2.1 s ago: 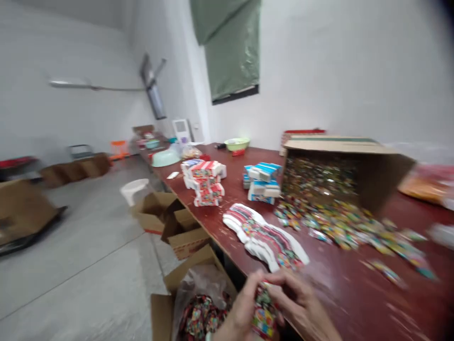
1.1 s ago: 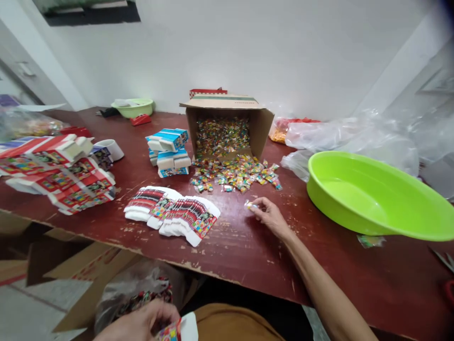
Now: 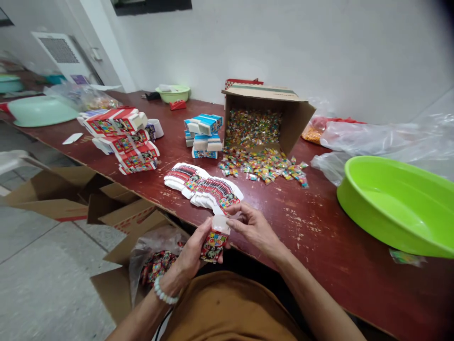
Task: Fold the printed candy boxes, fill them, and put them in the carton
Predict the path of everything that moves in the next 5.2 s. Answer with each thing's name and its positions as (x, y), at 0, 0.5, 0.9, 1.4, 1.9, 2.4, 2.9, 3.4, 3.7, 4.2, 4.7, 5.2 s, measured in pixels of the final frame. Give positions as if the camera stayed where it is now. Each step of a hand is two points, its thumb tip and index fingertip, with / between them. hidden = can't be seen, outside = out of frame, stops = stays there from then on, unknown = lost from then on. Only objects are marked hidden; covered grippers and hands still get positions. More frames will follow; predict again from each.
red printed candy box: (214, 243) (213, 246) (211, 245) (197, 246) hidden hidden hidden hidden hidden hidden hidden hidden
red printed candy box: (228, 200) (228, 200) (228, 200) (228, 200) (228, 200) (229, 201) (224, 223) (218, 223) (220, 224) (221, 222) (227, 216) (228, 232)
left hand: (215, 219)/(229, 225) (212, 213)/(229, 222) (208, 212)/(229, 223) (204, 220)/(216, 214) (153, 221)/(155, 215) (223, 211)/(219, 193) (231, 228)/(240, 229) (236, 226)/(233, 231) (238, 224)/(236, 226) (238, 224)/(233, 222) (232, 222)/(213, 197) (227, 217)/(228, 214)
right hand: (228, 221)/(226, 214) (223, 228)/(213, 231) (211, 224)/(211, 227) (202, 237)/(198, 232) (238, 200)/(244, 188) (237, 194)/(244, 194) (231, 199)/(231, 199) (229, 213)/(225, 208) (228, 209)/(224, 212) (230, 207)/(226, 216) (233, 203)/(235, 197) (234, 210)/(237, 212)

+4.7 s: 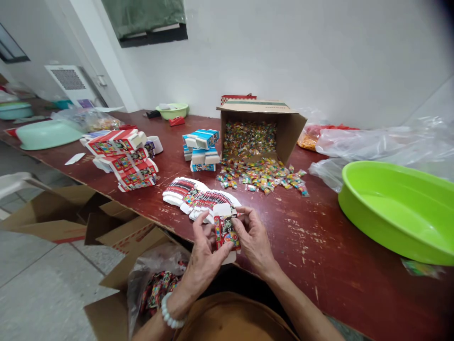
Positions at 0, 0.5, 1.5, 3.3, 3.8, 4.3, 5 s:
red printed candy box: (226, 233) (227, 250) (226, 249) hidden (225, 249) (241, 245) (233, 250)
small clear candy packet: hidden hidden hidden hidden (259, 202) (261, 216) hidden
bunch of colorful candy packets: hidden hidden hidden (274, 190) (275, 198) (277, 209) (277, 209)
left hand: (232, 240)/(212, 213) (226, 235)/(227, 230) (226, 226)/(235, 223) unknown
right hand: (232, 219)/(234, 212) (232, 227)/(236, 228) (231, 229)/(231, 232) (273, 192)/(272, 191) (263, 204)/(257, 200) (263, 217)/(260, 210) (240, 232)/(243, 219)

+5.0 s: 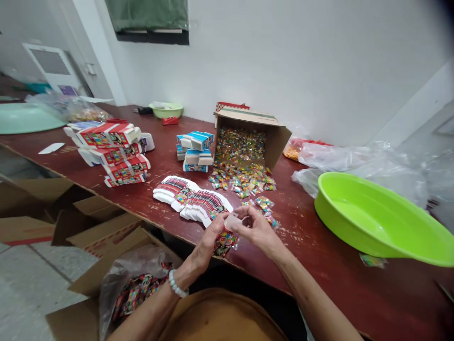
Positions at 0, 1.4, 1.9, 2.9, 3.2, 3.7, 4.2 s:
red printed candy box: (226, 240) (207, 252) hidden hidden hidden hidden hidden
red printed candy box: (220, 215) (220, 215) (220, 215) (223, 217) (219, 230) (222, 229) (216, 234)
right hand: (232, 225)/(235, 215) (214, 240)/(210, 239) (234, 237)/(236, 226) (230, 208)/(234, 209) (231, 207)/(231, 208) (229, 214)/(228, 202) (227, 231)/(224, 226)

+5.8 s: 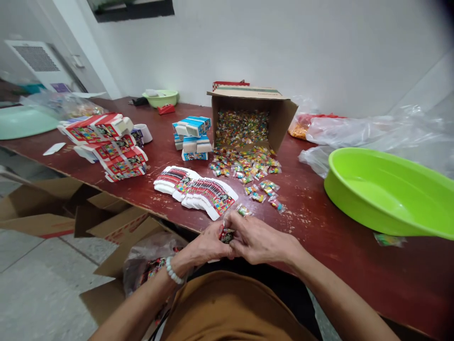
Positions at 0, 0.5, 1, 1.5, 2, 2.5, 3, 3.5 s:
red printed candy box: (227, 235) (222, 230) (226, 227) (220, 238) (221, 231) (219, 231) (229, 251) (200, 276)
small green-yellow candy packet: (243, 210) (243, 210) (243, 210) (243, 210) (243, 210) (243, 210) (243, 210) (228, 219)
left hand: (239, 255)/(241, 237) (240, 228)/(238, 221) (226, 224)/(218, 207) (223, 221)/(216, 217) (219, 206)/(231, 227) (218, 207)/(230, 234) (230, 232)/(234, 228) (198, 282)/(204, 270)
right hand: (238, 242)/(229, 233) (229, 219)/(225, 218) (231, 213)/(231, 207) (227, 217)/(226, 220) (227, 214)/(226, 215) (225, 213)/(225, 218) (238, 216)/(232, 217) (233, 219)/(231, 220)

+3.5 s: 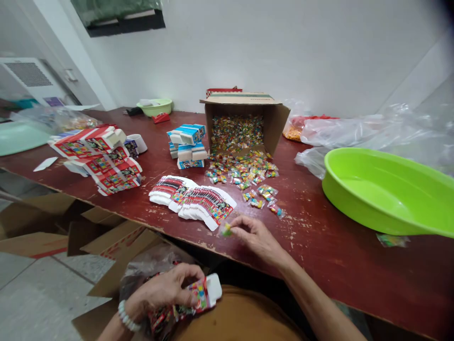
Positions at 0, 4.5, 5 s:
red printed candy box: (199, 296) (204, 268) (170, 247)
left hand: (197, 302)/(204, 287) (200, 242)/(205, 241) (166, 223)/(175, 218)
right hand: (232, 230)/(230, 231) (205, 277)/(199, 248) (175, 273)/(174, 221)

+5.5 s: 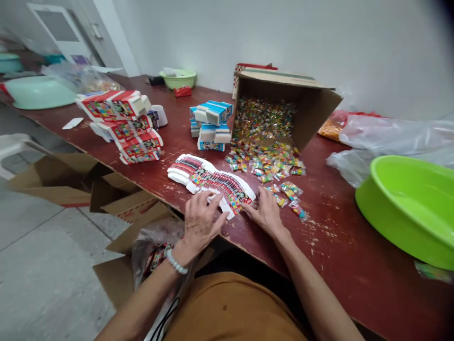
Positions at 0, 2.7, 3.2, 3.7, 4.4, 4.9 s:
red printed candy box: (240, 202) (232, 229) (232, 229) (234, 224) (239, 218) (244, 222)
left hand: (222, 211)/(220, 195) (261, 253)/(256, 238) (252, 241)/(253, 239) (256, 238)/(252, 237) (254, 225)/(250, 218) (246, 224)/(233, 195)

